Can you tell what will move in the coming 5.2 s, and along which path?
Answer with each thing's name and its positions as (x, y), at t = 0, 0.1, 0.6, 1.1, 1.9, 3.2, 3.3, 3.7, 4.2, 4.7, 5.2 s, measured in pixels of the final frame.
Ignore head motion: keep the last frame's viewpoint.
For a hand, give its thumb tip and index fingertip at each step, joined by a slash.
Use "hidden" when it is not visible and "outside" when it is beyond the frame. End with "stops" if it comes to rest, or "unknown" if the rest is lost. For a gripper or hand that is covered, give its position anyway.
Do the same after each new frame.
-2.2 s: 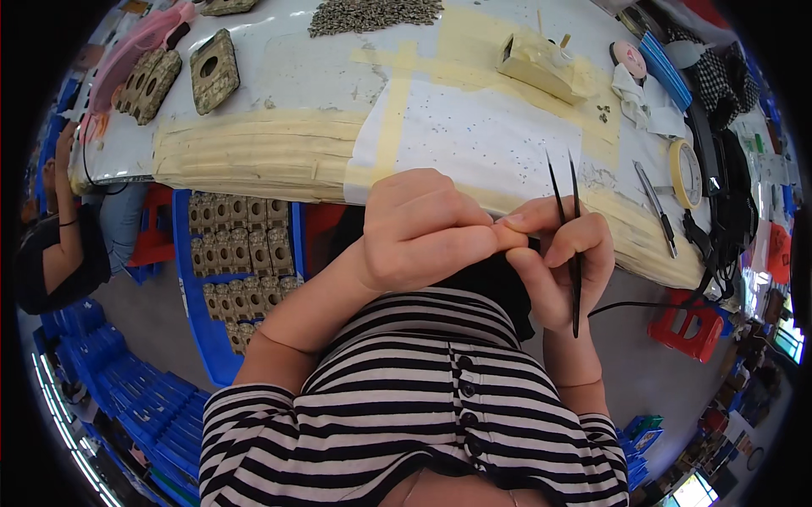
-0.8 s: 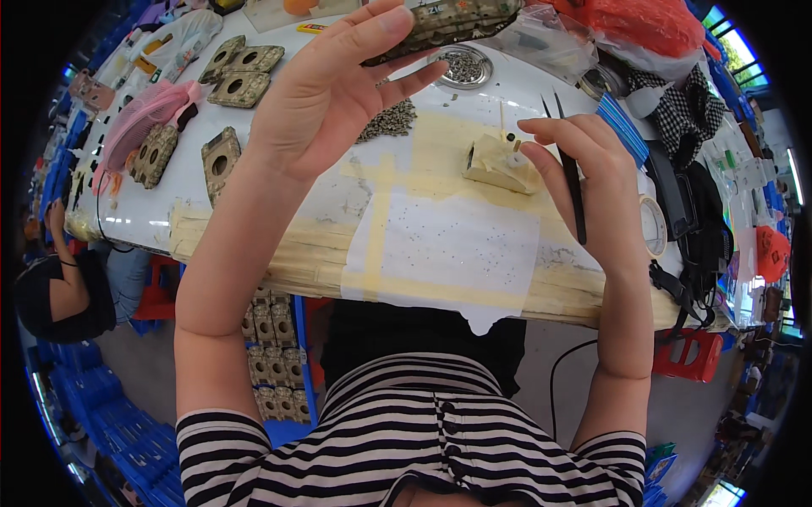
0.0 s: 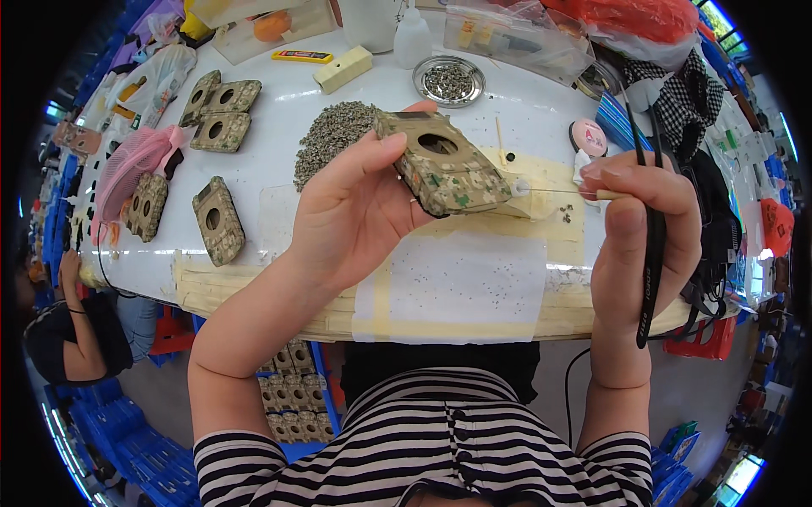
camouflage model tank hull: (444, 162) (450, 169) (456, 179) (446, 168) (430, 152) (432, 172) (430, 173) (429, 176) (435, 162) (445, 172) (448, 175)
black tweezers: (653, 226) (627, 220) (594, 209) (586, 216) (578, 223) (516, 292) (517, 291) (516, 292) (538, 296) (606, 231) (592, 238)
needle glue applicator with wooden handle: (589, 193) (564, 192) (526, 187) (529, 190) stops
left hand: (388, 129)/(436, 109) (395, 133)/(442, 114) (409, 147)/(450, 119) unknown
right hand: (612, 205)/(604, 175) (583, 200)/(576, 176) (542, 183)/(540, 171) unknown

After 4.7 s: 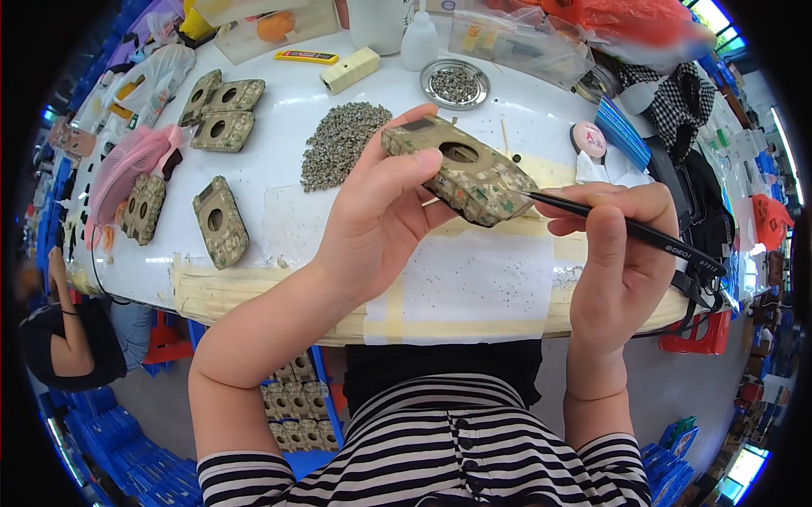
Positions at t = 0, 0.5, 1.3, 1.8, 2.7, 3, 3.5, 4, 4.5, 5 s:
camouflage model tank hull: (463, 170) (466, 174) (465, 173) (465, 173) (465, 173) (466, 173) (461, 170) (460, 170) (465, 179) (473, 187)
black tweezers: (622, 224) (607, 232) (604, 232) (604, 232) (601, 232) (605, 230) (624, 234) (587, 225) (649, 245) (611, 222)
needle glue applicator with wooden handle: (542, 191) (542, 191) (542, 191) (542, 191) (542, 191) (542, 191) (542, 191) (542, 191) (588, 203) (548, 193)
right hand: (608, 211)/(597, 203) (559, 216)/(569, 206) (552, 219)/(562, 205) (555, 219)/(566, 206) (550, 220)/(562, 205) (559, 221)/(576, 200) (588, 197)/(590, 185) (551, 198)/(561, 188) (595, 208)/(608, 192) (566, 187)/(564, 185)

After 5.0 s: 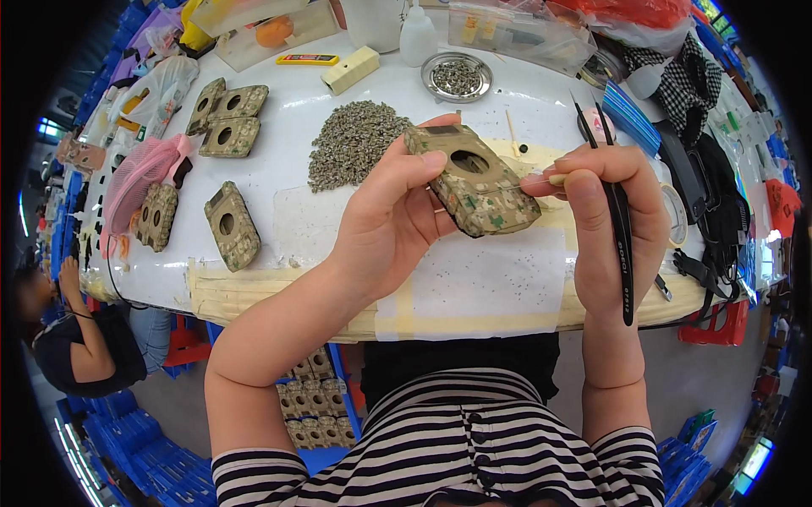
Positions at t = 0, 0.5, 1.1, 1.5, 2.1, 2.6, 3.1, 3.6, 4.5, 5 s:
camouflage model tank hull: (476, 180) (476, 180) (459, 165) (447, 157) (449, 157) (451, 157) (452, 157) (458, 164) (470, 172) (470, 171)
black tweezers: (617, 209) (614, 209) (614, 209) (623, 247) (597, 284) (592, 284) (593, 283) (644, 224) (592, 183) (591, 182)
needle glue applicator with wooden handle: (548, 181) (545, 180) (562, 173) (551, 178) stops
left hand: (425, 147)/(460, 122) (429, 149)/(462, 123) (413, 133)/(453, 117) (390, 125)/(438, 116) unknown
right hand: (568, 174)/(566, 173) (561, 175)/(559, 173) (581, 168)/(592, 170) (589, 232)/(613, 185) (566, 283)/(567, 279) (559, 283)/(563, 280) (566, 280)/(568, 280) (643, 218)/(629, 207) (549, 181)/(549, 168) (549, 182)/(551, 168)

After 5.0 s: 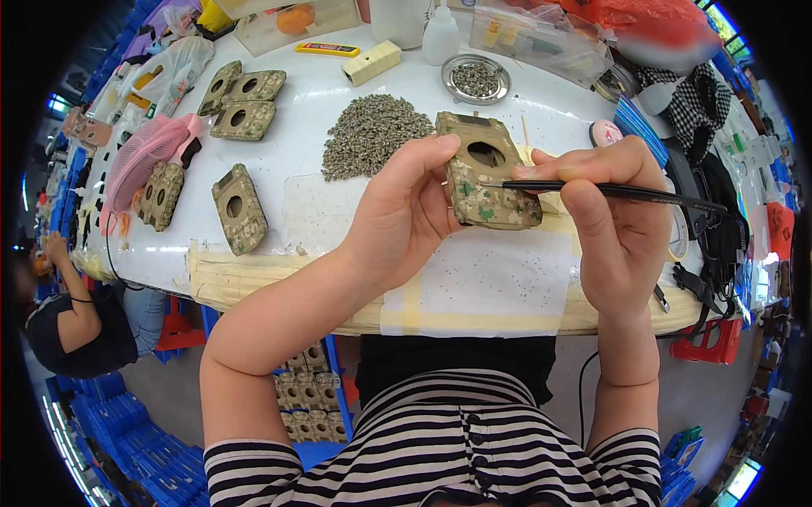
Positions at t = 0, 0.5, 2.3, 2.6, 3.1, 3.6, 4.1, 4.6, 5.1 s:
camouflage model tank hull: (488, 171) hidden (479, 173) (479, 170) (485, 177) (490, 180) (484, 179) (465, 162) (472, 163)
black tweezers: (606, 189) (607, 189) (618, 220) (606, 216) (630, 216) (620, 215) (665, 217) (614, 240) (597, 309)
needle glue applicator with wooden handle: (564, 184) (564, 184) (564, 184) (565, 182) (570, 186) (557, 187) (616, 174) (560, 184) (560, 184)
right hand: (569, 186)/(570, 173) (568, 184)/(567, 173) (589, 190)/(598, 178) (577, 191)/(586, 181) (597, 186)/(585, 178) (582, 183)/(572, 179) (628, 174)/(623, 170) (578, 203)/(595, 177) (564, 304)/(565, 295)

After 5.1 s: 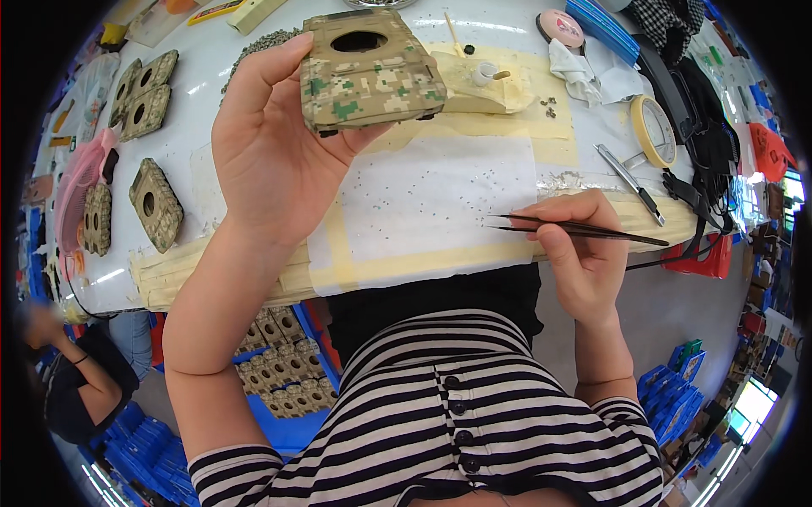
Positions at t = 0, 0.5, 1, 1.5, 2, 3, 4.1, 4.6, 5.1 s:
camouflage model tank hull: (369, 70) (369, 72) (373, 73) (376, 74) (386, 80) (382, 76) hidden (387, 76) (383, 76)
black tweezers: (579, 228) (574, 227) (573, 227) (616, 203) (631, 54) hidden (596, 61) stops
right hand: (535, 225)/(534, 214) (528, 222)/(532, 219) (529, 222)/(533, 219) (576, 194)/(575, 190) (549, 32)/(539, 38) unknown

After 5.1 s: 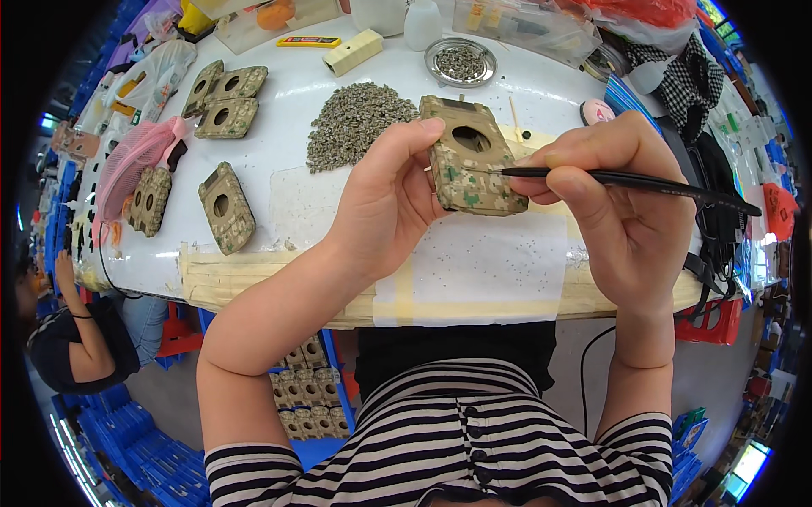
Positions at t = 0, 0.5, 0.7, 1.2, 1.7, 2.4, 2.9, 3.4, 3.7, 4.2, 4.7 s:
black tweezers: (622, 179) (623, 174) (614, 214) (592, 249) (686, 276) (615, 203) (629, 202) (621, 201) (640, 192) (588, 194) (594, 300)
needle glue applicator with wooden handle: (551, 165) (551, 165) (551, 165) (551, 165) (551, 165) (561, 161) (564, 172) (555, 170) (578, 164) (550, 154) (551, 167)
left hand: (429, 116)/(473, 127) (422, 113)/(478, 126) (415, 112)/(477, 122) (419, 112)/(483, 120) (419, 111)/(480, 120) (418, 116)/(473, 125) (425, 121)/(483, 129) (431, 121)/(489, 131) (430, 120)/(488, 129) (412, 109)/(469, 117) (412, 109)/(472, 121)
right hand: (553, 175)/(557, 161) (555, 171)/(558, 155) (537, 198)/(556, 165) (502, 228)/(532, 190) (595, 227)/(622, 178) (576, 167)/(587, 155) (591, 167)/(582, 165) (578, 164)/(574, 164) (617, 154)/(594, 154) (560, 163)/(570, 150) (565, 296)/(568, 275)

